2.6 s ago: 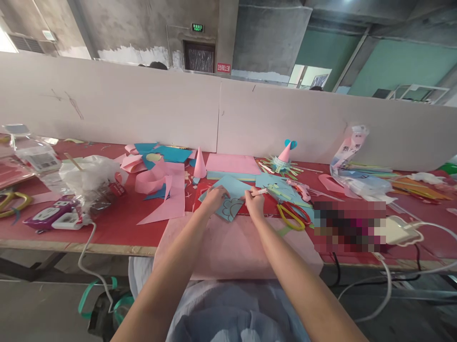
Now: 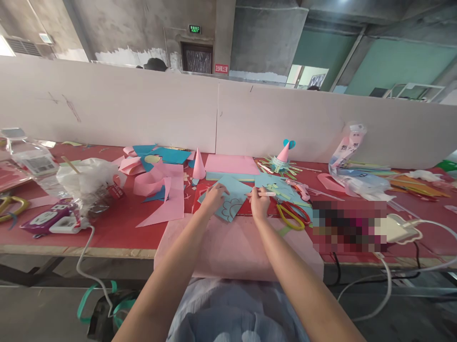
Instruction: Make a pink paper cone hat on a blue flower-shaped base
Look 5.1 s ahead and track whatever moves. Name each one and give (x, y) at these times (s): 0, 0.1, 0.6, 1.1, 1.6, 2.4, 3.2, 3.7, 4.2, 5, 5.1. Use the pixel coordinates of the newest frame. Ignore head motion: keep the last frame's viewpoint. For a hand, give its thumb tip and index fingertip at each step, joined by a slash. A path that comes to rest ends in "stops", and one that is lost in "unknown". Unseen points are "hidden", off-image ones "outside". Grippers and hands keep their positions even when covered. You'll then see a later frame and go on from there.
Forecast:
light blue paper sheet with flower drawing: (230, 196) (230, 197) (227, 198) (223, 200) stops
pink and white marker pen: (265, 194) (265, 194) (262, 194) (255, 195) (262, 191) stops
left hand: (220, 196)/(228, 195) (218, 193)/(224, 188) (215, 190)/(216, 183) (209, 194)/(210, 187) (224, 199)/(233, 197) stops
right hand: (254, 189)/(255, 195) (256, 187)/(255, 193) (253, 186)/(254, 192) (244, 187)/(244, 192) (252, 183)/(253, 191) (247, 193)/(250, 199) stops

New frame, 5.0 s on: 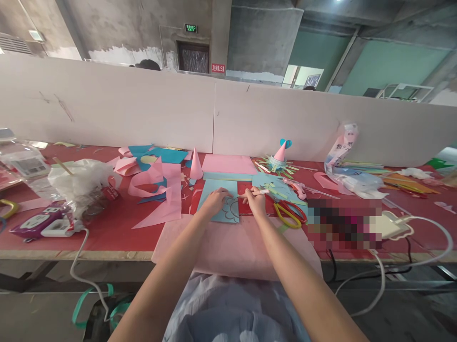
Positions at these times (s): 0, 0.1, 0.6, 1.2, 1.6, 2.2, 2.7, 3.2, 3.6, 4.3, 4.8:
left hand: (221, 199)/(233, 197) (221, 199)/(233, 197) (222, 199)/(233, 197) (221, 199)/(233, 197) (221, 199)/(233, 197) (221, 199)/(233, 197) (221, 199)/(233, 197) (221, 199)/(233, 197) (221, 199)/(233, 197) (221, 199)/(233, 197) (230, 192)/(235, 193)
right hand: (247, 190)/(249, 197) (246, 191)/(248, 197) (244, 192)/(247, 197) (245, 191)/(247, 197) (247, 191)/(248, 197) (247, 190)/(248, 197) (244, 191)/(247, 198) (244, 192)/(247, 198) (243, 190)/(247, 197) (246, 191)/(247, 197) (252, 189)/(250, 181)

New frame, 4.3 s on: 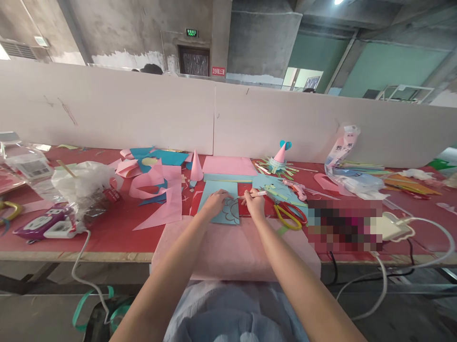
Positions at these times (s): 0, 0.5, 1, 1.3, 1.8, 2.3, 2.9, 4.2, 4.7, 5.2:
light blue paper sheet with flower drawing: (220, 202) (219, 202) (219, 202) (219, 202) (221, 202) (222, 201) (246, 171) (230, 167) (232, 167) (230, 164)
pink and white marker pen: (257, 194) (250, 196) (238, 187) (205, 177) (188, 190) stops
left hand: (222, 201)/(233, 199) (230, 194)/(235, 195) (229, 195)/(232, 195) (200, 185)/(202, 185) (218, 195)/(218, 188) (219, 197)/(218, 188) (217, 183)/(214, 181) (224, 187)/(223, 187) (225, 188)/(223, 189) (220, 183)/(216, 182)
right hand: (246, 192)/(248, 198) (253, 191)/(250, 182) (246, 196)/(249, 178) (246, 196)/(244, 183) (238, 195)/(236, 186) (238, 194)/(240, 184) (253, 186)/(257, 189) (284, 210)/(286, 207) (282, 210)/(285, 206) unknown

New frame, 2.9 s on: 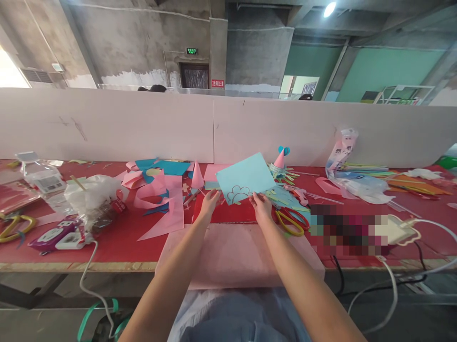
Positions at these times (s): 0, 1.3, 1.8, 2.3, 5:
light blue paper sheet with flower drawing: (246, 179) (230, 175) (231, 175) (229, 172) (237, 166)
left hand: (218, 191)/(215, 189) (225, 195)/(224, 195) (226, 196)/(224, 196) (220, 191)/(217, 190) (230, 186)/(228, 191)
right hand: (253, 193)/(258, 195) (286, 216)/(288, 213) (284, 216)/(287, 211) unknown

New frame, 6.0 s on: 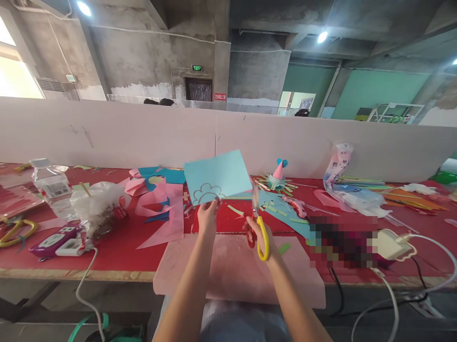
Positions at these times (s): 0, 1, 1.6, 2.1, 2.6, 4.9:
light blue paper sheet with flower drawing: (217, 177) (247, 196) (220, 181) (224, 182) (232, 182) (240, 181)
scissors with yellow and red handles: (258, 223) (284, 222) (259, 221) (256, 224) (252, 228) hidden
left hand: (217, 198)/(215, 199) (241, 212)/(239, 213) (221, 202)/(221, 205) (223, 202)/(222, 202) (230, 201)/(231, 202) (239, 200)/(238, 201)
right hand: (249, 218)/(247, 228) (271, 215)/(275, 219) (249, 218)/(258, 226) unknown

